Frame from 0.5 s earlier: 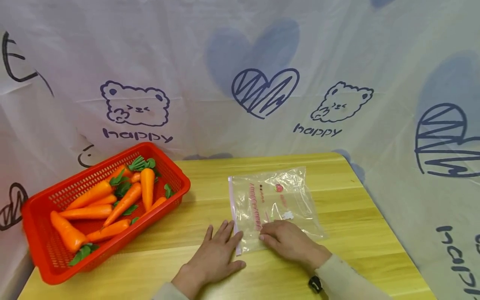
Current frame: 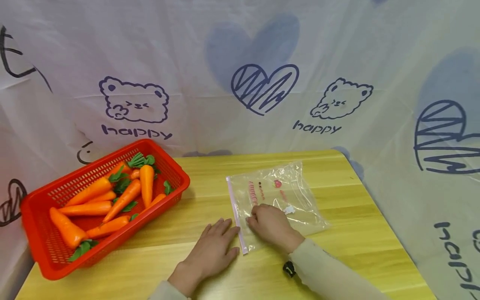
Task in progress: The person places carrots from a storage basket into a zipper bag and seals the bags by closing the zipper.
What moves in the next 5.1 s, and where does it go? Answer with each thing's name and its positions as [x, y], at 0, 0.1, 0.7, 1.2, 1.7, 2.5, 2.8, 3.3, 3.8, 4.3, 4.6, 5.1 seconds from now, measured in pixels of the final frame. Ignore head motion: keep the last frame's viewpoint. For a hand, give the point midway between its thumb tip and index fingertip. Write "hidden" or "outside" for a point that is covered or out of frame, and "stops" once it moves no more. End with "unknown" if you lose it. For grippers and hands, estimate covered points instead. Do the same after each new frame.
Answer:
clear zipper bag: [275, 202] [275, 201] [278, 201] [259, 185] [256, 172] [247, 196] [259, 199] [244, 202] [242, 200] [239, 197] stops
left hand: [238, 234] [232, 231] [229, 230] [236, 185] [219, 159] [225, 177] [216, 184] [207, 176] [206, 174] [204, 171] [204, 169] [163, 167]
right hand: [249, 216] [244, 211] [241, 204] [255, 169] [290, 158] [279, 179] unknown

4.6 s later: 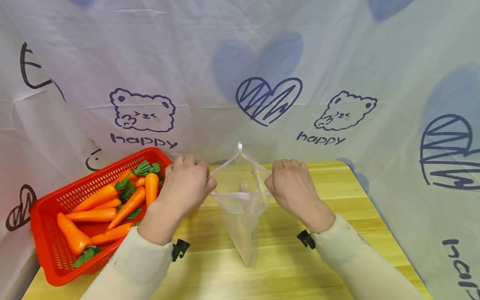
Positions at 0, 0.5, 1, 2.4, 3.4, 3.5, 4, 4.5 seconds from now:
orange toy carrot with green leaves: [97, 197] [97, 197] [97, 197] [97, 197] [105, 192] [102, 194] [102, 194] [123, 197]
left hand: [207, 177] [167, 174] [130, 198] [160, 188] [122, 185] [116, 189] [113, 193] [130, 197]

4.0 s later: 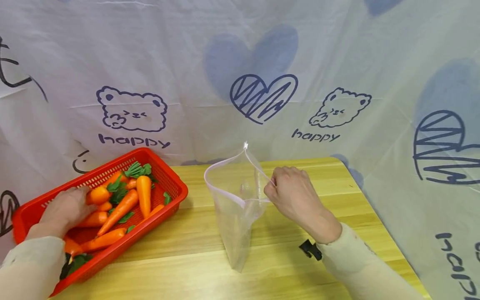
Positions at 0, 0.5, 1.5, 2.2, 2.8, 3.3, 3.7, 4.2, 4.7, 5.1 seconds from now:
clear zipper bag: [236, 206] [235, 206] [236, 208] [233, 209] [226, 214] [224, 225] [225, 225] [233, 218] [241, 212] [242, 214]
orange toy carrot with green leaves: [90, 199] [113, 201] [137, 185] [182, 181] [220, 193] [221, 216] [233, 236] [234, 240] [254, 238] [252, 240]
left hand: [103, 196] [122, 200] [140, 185] [173, 179] [208, 189] [220, 194] [226, 198] [204, 170] [199, 177] [202, 181]
right hand: [272, 186] [271, 186] [271, 187] [267, 186] [256, 188] [252, 191] [255, 189] [267, 186] [277, 184] [276, 182]

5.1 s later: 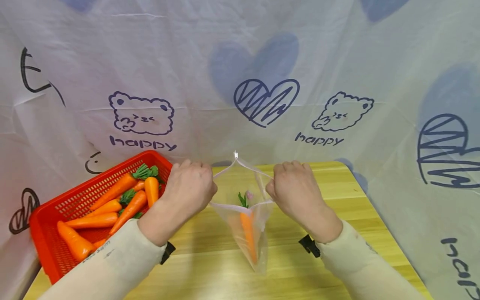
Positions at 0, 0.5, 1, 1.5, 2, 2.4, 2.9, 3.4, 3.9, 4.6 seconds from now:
orange toy carrot with green leaves: [94, 221] [94, 221] [94, 221] [94, 221] [94, 221] [94, 221] [107, 213] [103, 203] [126, 192] [125, 184]
left hand: [205, 181] [203, 185] [167, 173] [122, 188] [116, 202] [119, 209] [113, 213] [109, 204] [130, 199] [132, 191]
right hand: [277, 183] [276, 185] [276, 187] [275, 187] [275, 188] [275, 189] [277, 189] [274, 189] stops

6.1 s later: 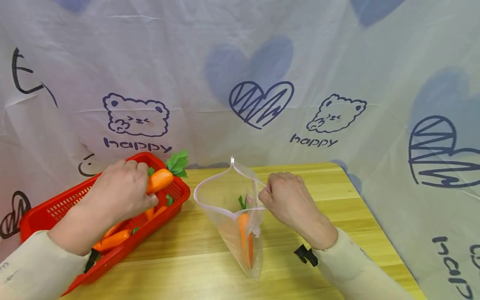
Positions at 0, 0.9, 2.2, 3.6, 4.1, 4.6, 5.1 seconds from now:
clear zipper bag: [234, 217] [235, 220] [239, 232] [237, 217] [234, 215] stops
orange toy carrot with green leaves: [245, 237] [246, 238] [255, 248] hidden hidden hidden hidden
orange toy carrot with green leaves: [151, 185] [188, 184] hidden [230, 239] stops
left hand: [151, 189] [185, 186] [228, 200] [200, 194] [199, 180] [200, 178] [167, 177]
right hand: [269, 192] [267, 193] [253, 197] [279, 185] [270, 188] stops

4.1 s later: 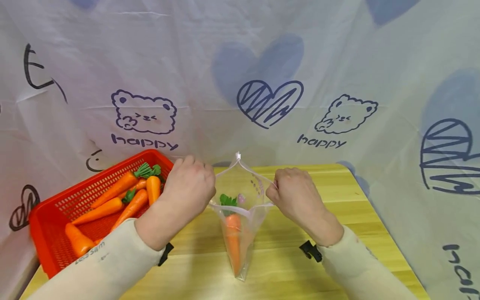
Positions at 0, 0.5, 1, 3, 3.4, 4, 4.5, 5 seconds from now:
orange toy carrot with green leaves: [102, 211] [102, 211] hidden hidden [110, 209] [122, 194] [124, 185] [133, 177]
left hand: [206, 180] [207, 178] [174, 176] unknown

